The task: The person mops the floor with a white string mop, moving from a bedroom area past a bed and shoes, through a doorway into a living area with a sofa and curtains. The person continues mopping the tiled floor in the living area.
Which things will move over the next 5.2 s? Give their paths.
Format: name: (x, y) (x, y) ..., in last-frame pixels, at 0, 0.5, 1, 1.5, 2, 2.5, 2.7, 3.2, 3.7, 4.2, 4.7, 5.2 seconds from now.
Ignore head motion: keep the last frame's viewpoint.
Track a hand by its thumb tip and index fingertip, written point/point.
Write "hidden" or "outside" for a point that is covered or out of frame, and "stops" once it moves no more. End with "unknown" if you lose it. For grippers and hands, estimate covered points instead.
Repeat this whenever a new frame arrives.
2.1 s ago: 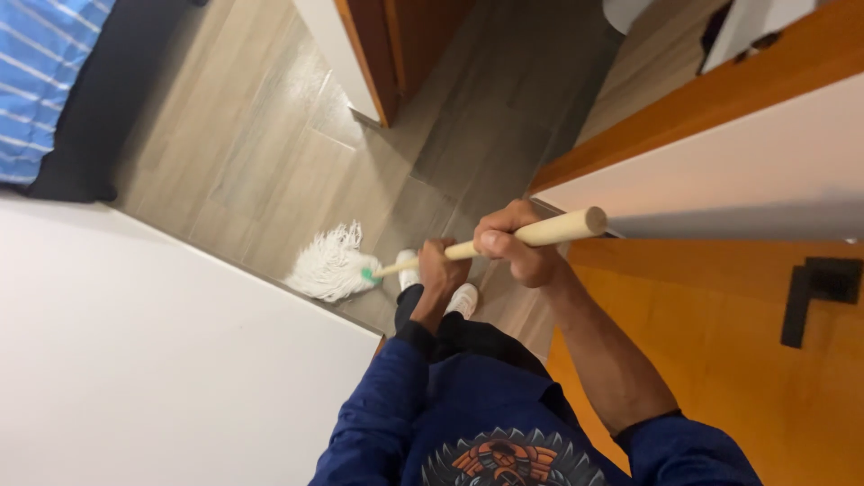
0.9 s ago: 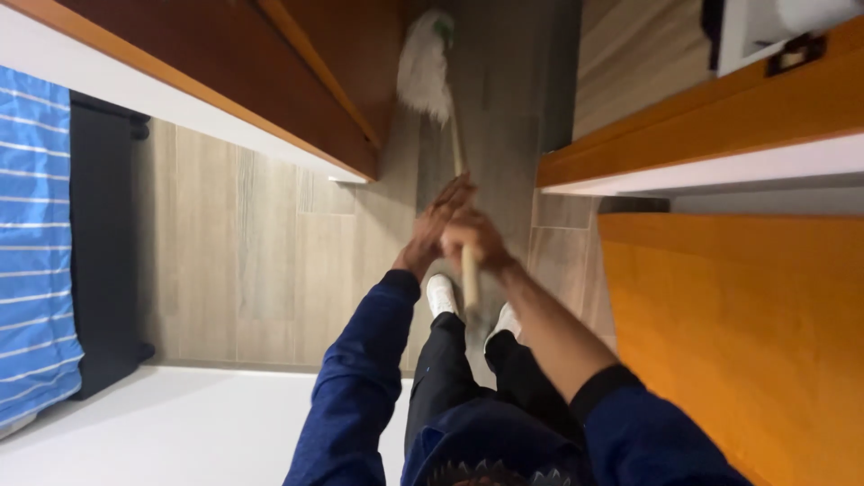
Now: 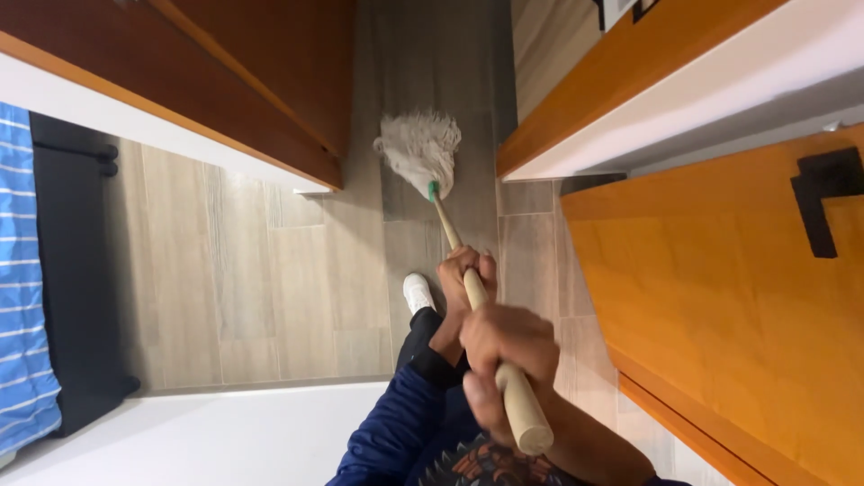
white string mop with wooden handle: (452, 238) (467, 212) (457, 111) (501, 119) (525, 142) (522, 248) (489, 265) (417, 299) (525, 303) (698, 337) (626, 345) (516, 404)
left hand: (484, 250)/(471, 279) (487, 228)/(478, 255) (490, 157)/(476, 151) (493, 129)/(491, 84) (536, 195)/(525, 189) (554, 261)/(546, 265) (525, 270)/(518, 273) (455, 291)/(451, 300) (548, 315)/(533, 303) (600, 377)/(628, 384) (624, 348)/(610, 346) (549, 391)/(536, 388)
right hand: (463, 374)/(485, 382) (473, 339)/(491, 356) (437, 183)/(454, 206) (482, 82)/(485, 109) (552, 212)/(544, 245) (698, 269)/(671, 306) (650, 269)/(639, 303) (515, 303)/(530, 333) (634, 437)/(668, 432) (667, 441)/(693, 442) (762, 436)/(758, 452) (641, 448)/(647, 470)

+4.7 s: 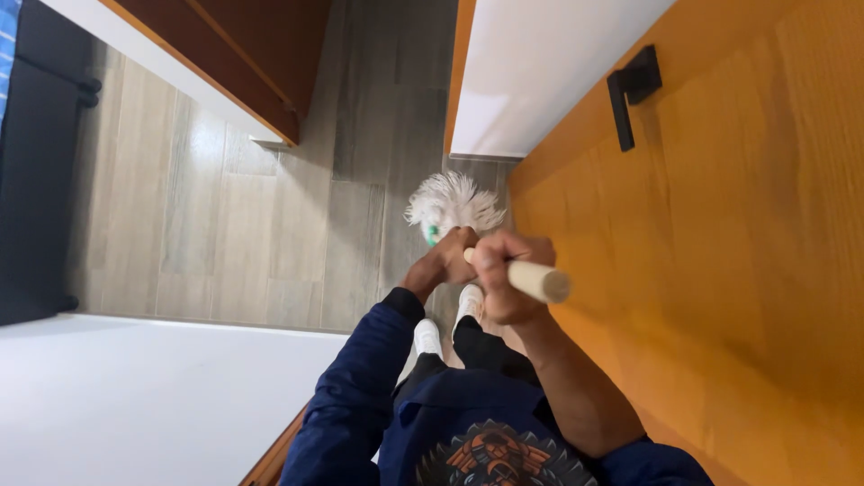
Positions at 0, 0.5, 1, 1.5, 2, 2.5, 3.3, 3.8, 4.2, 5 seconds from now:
white string mop with wooden handle: (448, 227) (363, 293) (400, 317) (530, 347) (516, 400) (413, 431) outside outside outside outside
left hand: (485, 267)/(475, 266) (419, 310)/(411, 310) (457, 308)/(449, 321) (571, 350)/(549, 354) (559, 399)/(540, 400) (466, 405)/(453, 413) (538, 447)/(515, 454) (565, 458)/(554, 470) outside outside
right hand: (481, 246)/(488, 273) (439, 314)/(446, 339) (463, 364)/(484, 390) (565, 451)/(592, 480) outside outside outside outside outside outside

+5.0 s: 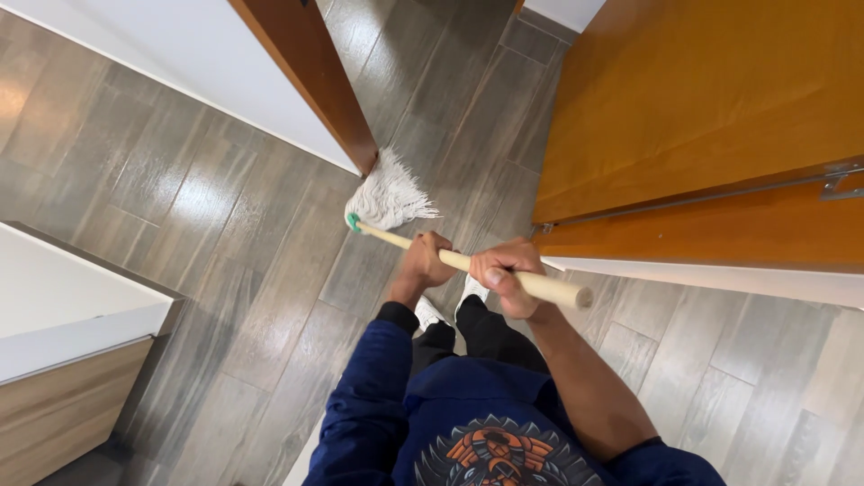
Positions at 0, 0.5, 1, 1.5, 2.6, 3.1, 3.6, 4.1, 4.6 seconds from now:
white string mop with wooden handle: (402, 242) (371, 303) (448, 293) (525, 241) (384, 341) (403, 365) (464, 278) (516, 292) (463, 388)
left hand: (460, 252)/(446, 263) (427, 293)/(422, 295) (495, 269)/(487, 278) (548, 236)/(552, 250) (436, 312)/(434, 312) (443, 311)/(445, 319) (495, 255)/(492, 264) (542, 282)/(539, 271) (507, 341)/(504, 342)
right hand: (483, 270)/(498, 292) (435, 290)/(458, 305) (533, 289)/(570, 298) (561, 296)/(605, 313) (464, 339)/(471, 356) (452, 342)/(484, 354) (521, 357)/(557, 362) (533, 329)/(562, 350) (545, 448)/(562, 452)

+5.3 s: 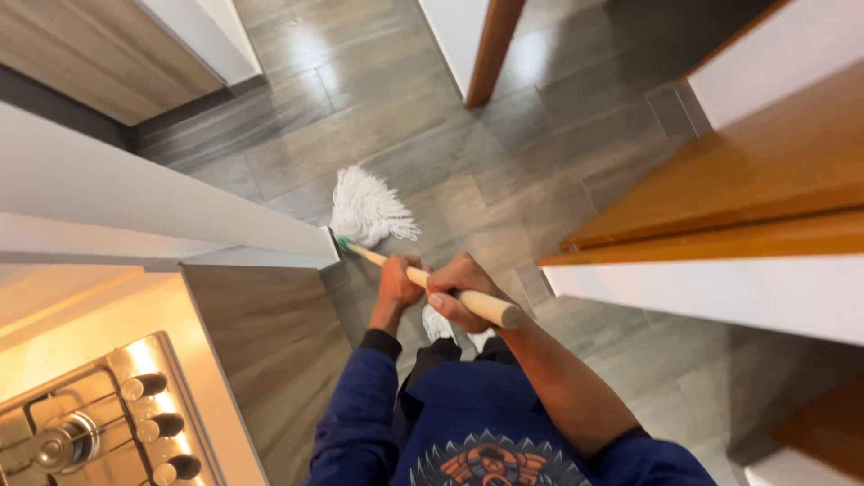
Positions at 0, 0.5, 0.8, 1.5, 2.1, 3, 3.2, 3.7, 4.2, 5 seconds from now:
white string mop with wooden handle: (377, 259) (407, 296) (410, 320) (431, 457) outside outside outside outside outside outside
left hand: (431, 269)/(421, 278) (460, 281)/(449, 283) (446, 290)/(446, 307) (433, 480)/(449, 457) outside outside outside outside outside outside
right hand: (423, 297)/(455, 312) (460, 329)/(494, 326) (450, 368)/(473, 352) outside outside outside outside outside outside outside

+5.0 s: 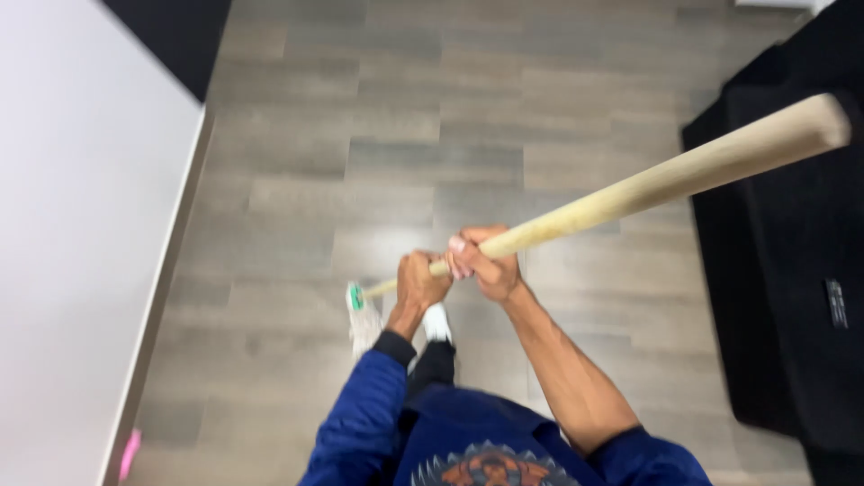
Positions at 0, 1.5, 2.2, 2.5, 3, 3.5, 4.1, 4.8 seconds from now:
white string mop with wooden handle: (439, 267) outside outside outside outside outside outside outside
left hand: (450, 260)/(446, 275) outside outside outside outside outside outside outside
right hand: (450, 239)/(469, 273) outside outside outside outside outside outside outside

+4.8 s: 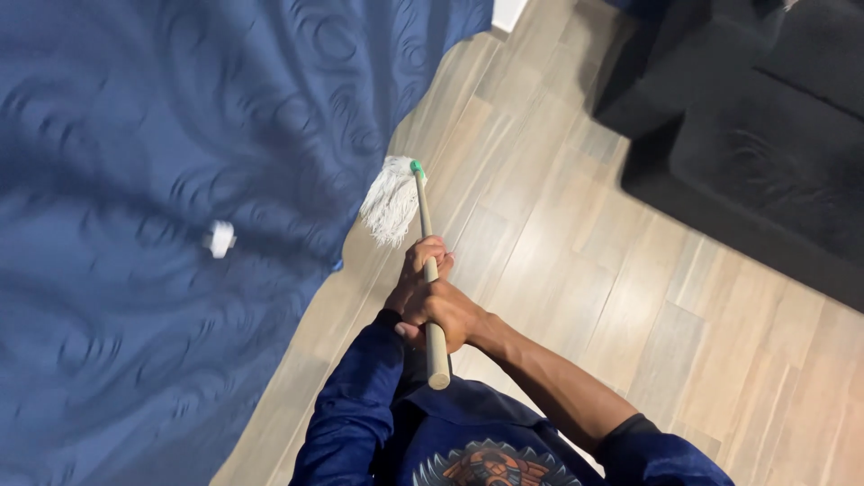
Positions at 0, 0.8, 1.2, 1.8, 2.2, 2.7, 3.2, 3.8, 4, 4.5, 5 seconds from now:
white string mop with wooden handle: (427, 229) (493, 61) outside outside (573, 5) (526, 107) (516, 152) (618, 17) outside outside outside
left hand: (455, 253)/(444, 251) (502, 123)/(493, 90) (514, 0)/outside outside (617, 5)/(609, 27) (563, 102)/(554, 111) (541, 143)/(533, 153) (622, 50)/(622, 49) (654, 19)/(644, 29) outside outside
right hand: (397, 327)/(430, 337) (467, 102)/(485, 127) outside/(526, 10) outside outside (612, 11)/(615, 44) (595, 57)/(605, 84) outside outside outside outside

